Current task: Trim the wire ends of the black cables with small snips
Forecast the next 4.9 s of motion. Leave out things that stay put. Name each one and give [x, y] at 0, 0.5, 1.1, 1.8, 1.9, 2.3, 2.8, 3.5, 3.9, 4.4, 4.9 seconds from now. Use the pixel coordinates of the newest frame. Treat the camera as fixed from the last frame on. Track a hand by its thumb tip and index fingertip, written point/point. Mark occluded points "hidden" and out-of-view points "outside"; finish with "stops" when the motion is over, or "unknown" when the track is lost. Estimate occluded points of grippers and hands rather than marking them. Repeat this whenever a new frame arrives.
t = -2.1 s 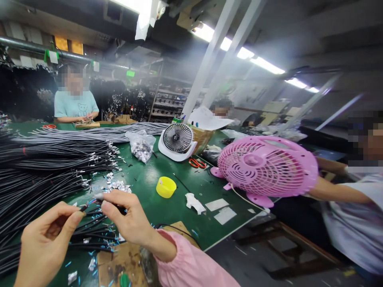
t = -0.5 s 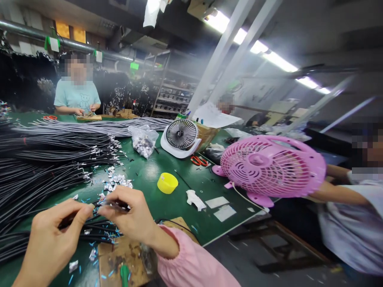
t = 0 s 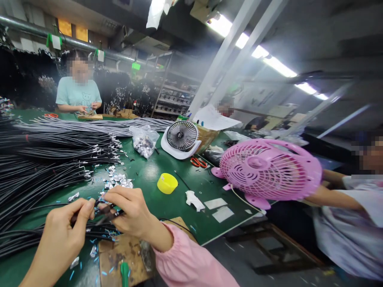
small dark snips: [114, 210] [120, 222] [128, 184] [128, 200] [127, 192] [126, 193] [123, 209] [128, 200] [132, 196] [128, 194] [116, 233]
black cable: [67, 206] [68, 206] [75, 205] [71, 206] [70, 206] [74, 206] [72, 206] [77, 212] [78, 214] [77, 214] [73, 203]
left hand: [97, 199]/[90, 226] [109, 206]/[99, 223] [106, 209]/[95, 223] [102, 206]/[94, 226] [103, 208]/[95, 226] [101, 204]/[97, 219] [102, 205]/[90, 228] [102, 206]/[96, 212] [108, 208]/[99, 221] [105, 205]/[96, 223] [110, 203]/[99, 223]
right hand: [102, 204]/[95, 207] [102, 204]/[110, 218] [106, 194]/[114, 201] [100, 205]/[110, 216] [99, 203]/[110, 214] [104, 200]/[114, 210] [100, 212]/[107, 220] [107, 198]/[108, 205] [106, 201]/[111, 202] [104, 200]/[109, 202] [97, 222]/[101, 222]

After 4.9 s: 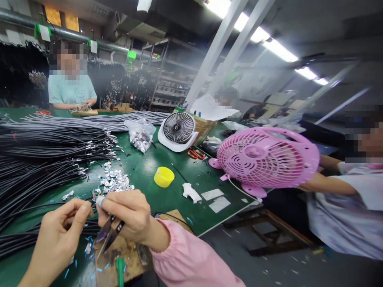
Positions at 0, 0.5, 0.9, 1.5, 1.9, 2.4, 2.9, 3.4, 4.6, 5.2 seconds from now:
small dark snips: [111, 231] [114, 209] [111, 205] [111, 225] [117, 204] [118, 204] [121, 198] [114, 201] [119, 174] [114, 179]
black cable: [63, 204] [70, 218] [69, 221] [65, 206] [66, 208] [67, 210] [70, 202] [62, 204] [54, 207] hidden
left hand: [100, 202]/[92, 222] [90, 206]/[92, 213] [93, 203]/[92, 208] [95, 204]/[95, 214] [89, 204]/[89, 214] [89, 207]/[92, 218] [97, 204]/[92, 216] [103, 202]/[104, 200] [100, 199]/[96, 210] [34, 180]/[38, 178]
right hand: [90, 221]/[95, 221] [95, 205]/[97, 204] [104, 200]/[97, 200] [100, 206]/[97, 212] [97, 201]/[98, 206] [99, 204]/[107, 219] [96, 206]/[98, 212] [98, 205]/[104, 219] [105, 173]/[108, 188] [98, 173]/[103, 192]

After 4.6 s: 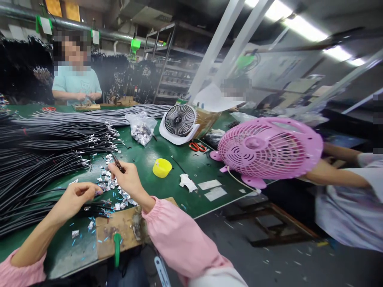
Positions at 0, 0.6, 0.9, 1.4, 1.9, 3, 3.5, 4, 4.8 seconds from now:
small dark snips: [119, 164] [113, 169] [108, 165] [110, 174] [111, 181] [113, 194] [116, 181] [115, 188] [115, 187]
black cable: hidden [25, 179] [67, 177] [75, 194] [70, 194] [68, 190] [68, 189] [68, 191] [72, 194]
left hand: [101, 184]/[98, 194] [45, 169]/[48, 167] [87, 166]/[91, 162] [91, 182]/[96, 188] [87, 178]/[92, 181] [98, 179]/[76, 202] [88, 179]/[87, 196] [93, 180]/[95, 203] [90, 184]/[95, 197]
right hand: [105, 163]/[108, 176] [99, 163]/[104, 179] [92, 163]/[96, 175] [93, 175]/[102, 184] [94, 179]/[90, 181] [98, 182]/[92, 184] [100, 178]/[94, 178] [94, 183]/[92, 192] [99, 186]/[99, 193]

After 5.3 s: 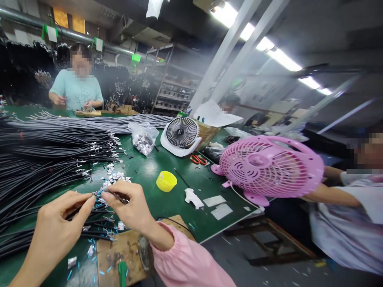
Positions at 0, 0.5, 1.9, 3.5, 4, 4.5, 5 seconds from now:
small dark snips: [120, 197] [122, 188] [120, 203] hidden [148, 171] [121, 202] [114, 228]
black cable: [72, 210] [71, 215] [65, 220] [68, 217] [65, 212] [70, 217] [69, 209]
left hand: [95, 198]/[95, 202] [99, 201]/[90, 218] [77, 205]/[82, 209] [98, 207]/[94, 224] [99, 204]/[87, 219] [101, 205]/[91, 219] [98, 201]/[95, 217]
right hand: [101, 193]/[101, 203] [94, 200]/[102, 206] [95, 200]/[92, 218] unknown

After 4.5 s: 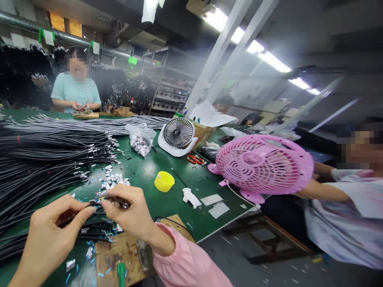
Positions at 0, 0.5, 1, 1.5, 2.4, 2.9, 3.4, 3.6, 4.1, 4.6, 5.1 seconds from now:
small dark snips: [120, 203] [112, 229] [123, 200] [122, 201] [120, 203] [117, 206] [118, 206] [117, 206] [118, 206] stops
right hand: [103, 200]/[102, 209] [93, 216]/[95, 221] [97, 203]/[108, 220] [94, 197]/[94, 207] [96, 202]/[104, 214] [96, 205]/[92, 217] [94, 204]/[93, 218] [96, 202]/[93, 218] [94, 206]/[95, 213] [91, 201]/[102, 214] [95, 204]/[99, 213]

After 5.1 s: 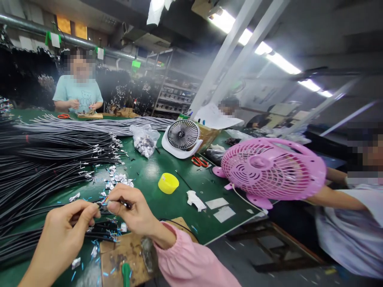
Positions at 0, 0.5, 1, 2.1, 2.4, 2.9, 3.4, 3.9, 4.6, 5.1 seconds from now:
small dark snips: [123, 203] [131, 195] [118, 226] [128, 206] [120, 206] [128, 201] [126, 204] [126, 205] [119, 194] [124, 192]
left hand: [101, 203]/[98, 223] [107, 210]/[103, 224] [117, 212]/[101, 227] [109, 212]/[95, 228] [110, 210]/[97, 227] [104, 210]/[91, 225] [110, 209]/[94, 223] [108, 210]/[93, 225] [107, 212]/[99, 226] [104, 207]/[95, 223]
right hand: [101, 203]/[105, 213] [104, 203]/[107, 220] [103, 207]/[102, 212] [122, 186]/[120, 202] [103, 198]/[109, 209] [120, 189]/[121, 204] [106, 200]/[107, 208] [106, 201]/[104, 205] [109, 206]/[110, 209] [101, 210]/[105, 207]

